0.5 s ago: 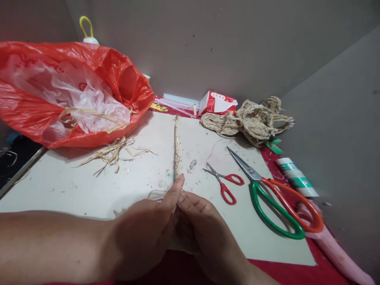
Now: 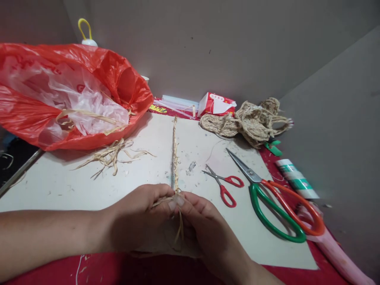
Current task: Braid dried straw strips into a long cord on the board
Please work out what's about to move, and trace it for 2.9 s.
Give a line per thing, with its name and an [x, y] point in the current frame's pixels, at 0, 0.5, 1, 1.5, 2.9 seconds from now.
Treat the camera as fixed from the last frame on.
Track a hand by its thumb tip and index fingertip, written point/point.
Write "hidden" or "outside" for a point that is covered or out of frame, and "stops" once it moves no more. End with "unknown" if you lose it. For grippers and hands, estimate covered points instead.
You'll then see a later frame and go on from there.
left hand: [183, 202]/[185, 214] [173, 198]/[170, 214] [178, 201]/[172, 218] [181, 205]/[173, 222] [184, 200]/[177, 219]
right hand: [175, 195]/[175, 213] [176, 198]/[181, 215] [177, 206]/[174, 219] [171, 223]/[176, 241] [174, 195]/[187, 219]

